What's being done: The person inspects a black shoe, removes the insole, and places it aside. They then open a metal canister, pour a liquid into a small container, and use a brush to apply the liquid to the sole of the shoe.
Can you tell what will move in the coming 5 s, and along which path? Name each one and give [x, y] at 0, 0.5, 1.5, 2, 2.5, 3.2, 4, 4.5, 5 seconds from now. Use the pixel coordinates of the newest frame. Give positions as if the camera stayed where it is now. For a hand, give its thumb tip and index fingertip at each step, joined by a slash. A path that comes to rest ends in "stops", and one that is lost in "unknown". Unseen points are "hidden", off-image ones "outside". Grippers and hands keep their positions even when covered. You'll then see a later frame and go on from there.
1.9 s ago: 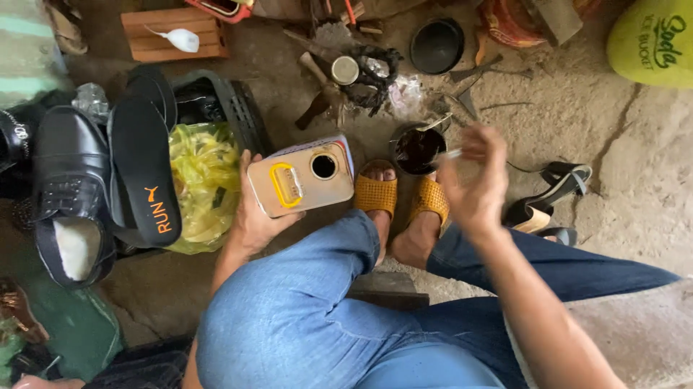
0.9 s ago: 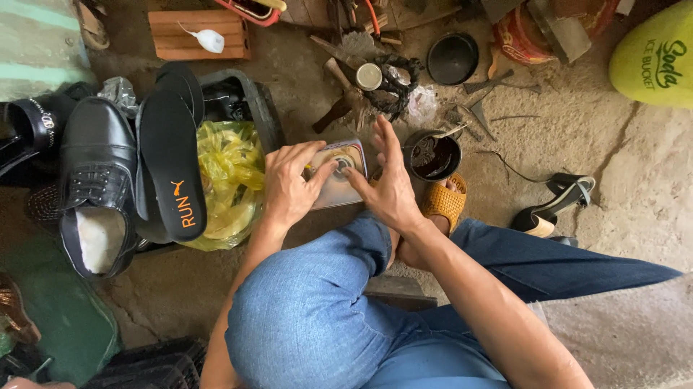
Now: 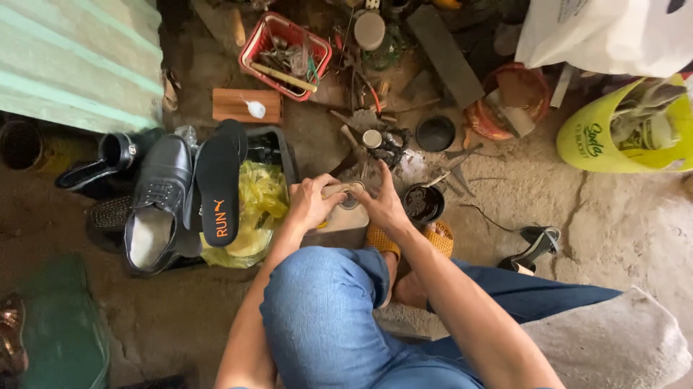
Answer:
metal adhesive canister with yellow handle: [342, 207] [345, 211] [366, 216] [383, 200] [403, 199] [387, 255] stops
round metal screw cap: [372, 138] [372, 138] [352, 196] [360, 192] [393, 200] [384, 213] [384, 213] [384, 213] [383, 222]
small clear plastic stopper: [350, 197] [344, 199] [369, 206] hidden hidden hidden hidden hidden hidden
crumpled grey rag: [639, 113] [639, 113] [639, 113] [639, 113] [669, 138] outside [502, 239] [451, 229] [425, 197]
left hand: [344, 196]/[339, 184] [344, 205]/[334, 177] [363, 212]/[350, 191] [367, 204]/[361, 180] [404, 212]/[393, 190] [497, 219]/[490, 182] [517, 284]/[528, 272] [445, 252]/[456, 263] [439, 218]/[442, 237]
right hand: [351, 191]/[381, 159] [429, 195]/[457, 165] unknown

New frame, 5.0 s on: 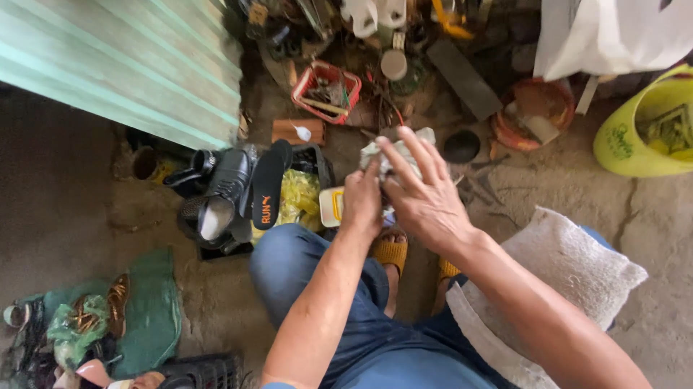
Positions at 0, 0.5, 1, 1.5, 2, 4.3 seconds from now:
metal adhesive canister with yellow handle: [338, 206] [376, 210] [372, 217] [380, 216] [375, 216] [242, 84]
round metal screw cap: [369, 189] [371, 200] [372, 204] [373, 208] [367, 196] [229, 56]
crumpled grey rag: [396, 153] [427, 125] [438, 125] [439, 150] [456, 137] [506, 87]
left hand: [388, 153]/[399, 176] [380, 200]/[371, 194] [384, 210]/[374, 202] [388, 240]/[379, 180] [382, 232]/[366, 171] [322, 119]/[328, 107]
right hand: [390, 186]/[387, 183] [455, 119]/[464, 121] [472, 103]/[471, 100] [468, 134]/[464, 123] [492, 125]/[493, 129] [488, 127]/[465, 131]

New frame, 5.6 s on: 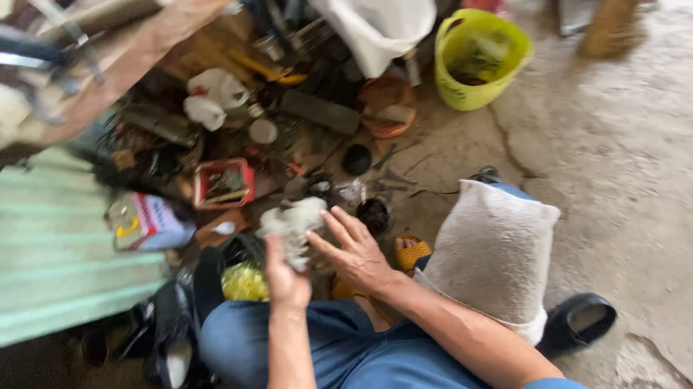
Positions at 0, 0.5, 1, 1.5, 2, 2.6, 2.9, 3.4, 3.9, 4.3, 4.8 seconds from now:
crumpled grey rag: [293, 227] [299, 236] [309, 216] [474, 7] hidden hidden hidden hidden hidden hidden hidden
cream toothbrush used as a glue brush: [362, 194] [362, 194] [362, 194] [362, 194] [352, 197] [340, 200] [342, 191] [344, 188] [333, 203] [345, 215] [329, 230]
left hand: [274, 235]/[284, 221] [286, 233]/[297, 241] [276, 240]/[299, 248] [288, 237]/[290, 231] [362, 161]/[352, 159] [334, 186]/[340, 190] [334, 183]/[342, 189] [329, 186]/[337, 192] [321, 202]/[328, 208] [334, 207]/[337, 210] [329, 221]/[329, 221]
right hand: [324, 251]/[309, 233] [320, 259]/[304, 252] [340, 211]/[340, 204] [489, 39]/[487, 37] [448, 143]/[450, 130] [435, 135]/[437, 124] [533, 124]/[537, 114] [562, 239]/[576, 205] [522, 207]/[547, 175] [563, 191]/[582, 169] [660, 187]/[642, 204]

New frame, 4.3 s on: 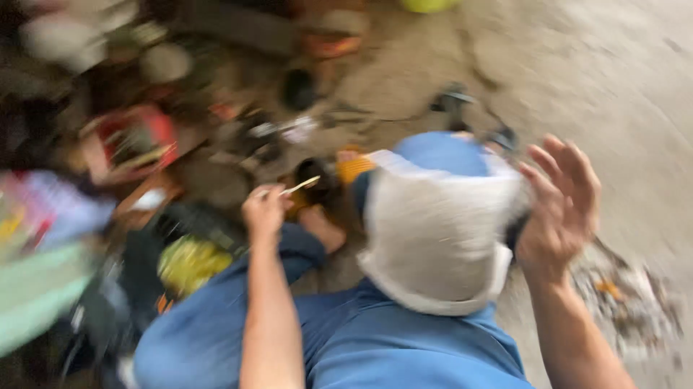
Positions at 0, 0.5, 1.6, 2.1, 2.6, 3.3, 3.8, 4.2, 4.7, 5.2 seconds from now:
cream toothbrush used as a glue brush: [295, 188] [281, 206] [295, 205] [297, 205] [297, 203] [304, 196] [306, 195] [305, 196] [309, 196] [302, 192]
black shoe with a loose heel: [531, 245] [531, 245] [563, 247] [602, 199] [594, 163] [594, 242] [592, 238] [536, 226] [558, 263] [548, 248]
left hand: [281, 188]/[284, 190] [278, 204]/[277, 203] [292, 204]/[293, 204] [290, 203]/[293, 205] [285, 201]/[291, 205] [296, 195]/[301, 199] [298, 196]/[305, 194] [297, 195]/[304, 196] [301, 195]/[309, 197] [290, 190]/[300, 192]
right hand: [546, 178]/[571, 153] [632, 147]/[611, 166] [573, 245]/[571, 232] [616, 199]/[616, 178] [568, 170]/[612, 96] [603, 281]/[637, 139] [602, 246]/outside [508, 245]/[571, 128] [570, 310]/[645, 154] [607, 313]/outside

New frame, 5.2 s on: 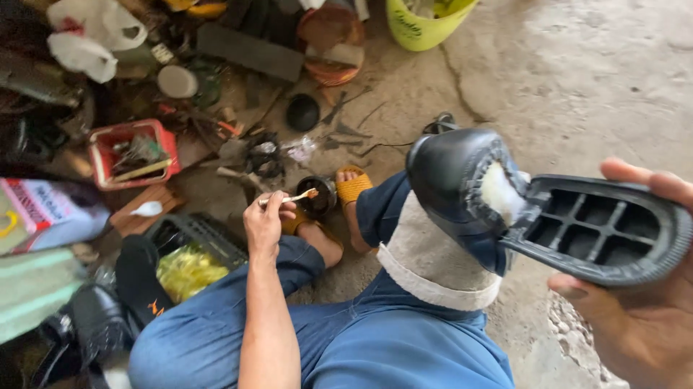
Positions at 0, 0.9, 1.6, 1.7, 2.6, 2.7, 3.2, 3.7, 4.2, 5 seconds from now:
cream toothbrush used as a glue brush: [290, 199] [288, 203] [352, 312] [369, 310] [341, 276] [320, 275] [346, 265] [313, 282] [387, 276] [352, 256]
black shoe with a loose heel: [493, 205] [465, 214] [454, 233] [446, 234] [434, 237] [435, 234] [434, 232] [440, 230] [439, 231] [433, 235]
left hand: [279, 193]/[288, 197] [274, 196]/[286, 201] [341, 342]/[346, 323] [359, 341]/[360, 319] [339, 304]/[339, 287] [316, 303]/[317, 285] [341, 293]/[339, 277] [295, 329]/[300, 308] [364, 325]/[385, 293] [351, 272]/[343, 262]
right hand: [556, 288]/[646, 180] [501, 300]/[605, 208] [426, 311]/[515, 264] [413, 316]/[479, 292] [427, 347]/[444, 321] [412, 335]/[447, 318] [403, 321]/[454, 311] [415, 309]/[482, 291] [416, 315]/[489, 294] [414, 319]/[477, 292]

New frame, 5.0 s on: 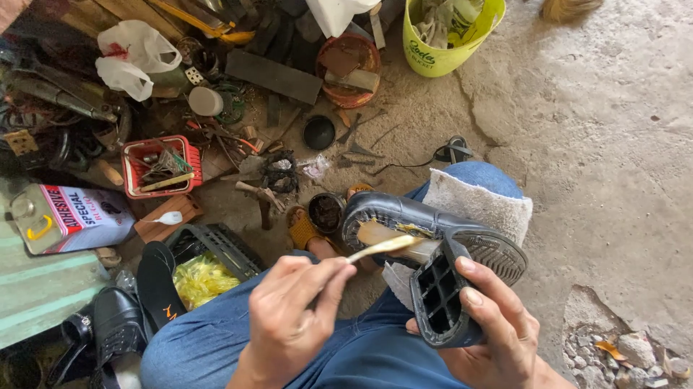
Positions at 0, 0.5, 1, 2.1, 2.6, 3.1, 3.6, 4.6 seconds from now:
cream toothbrush used as a glue brush: [353, 257] [365, 275] [260, 266] [362, 272] [384, 298] [420, 260] [391, 279] [254, 336]
black shoe with a loose heel: [432, 243] [435, 241] [436, 236] [427, 237] [428, 232] [443, 225] [442, 227] [438, 221]
left hand: [352, 272]/[344, 262] [365, 295]/[358, 284] [250, 286]/[256, 275] [338, 287]/[351, 274] [360, 296]/[377, 299] [407, 289]/[410, 264] [380, 304]/[386, 290] [204, 362]/[207, 368]
right hand: [413, 325]/[471, 298] [415, 324]/[468, 302] [420, 319]/[484, 295] [428, 322]/[500, 300] [433, 325]/[515, 299] [452, 318]/[537, 278] [448, 321]/[536, 295] [428, 302]/[501, 283]

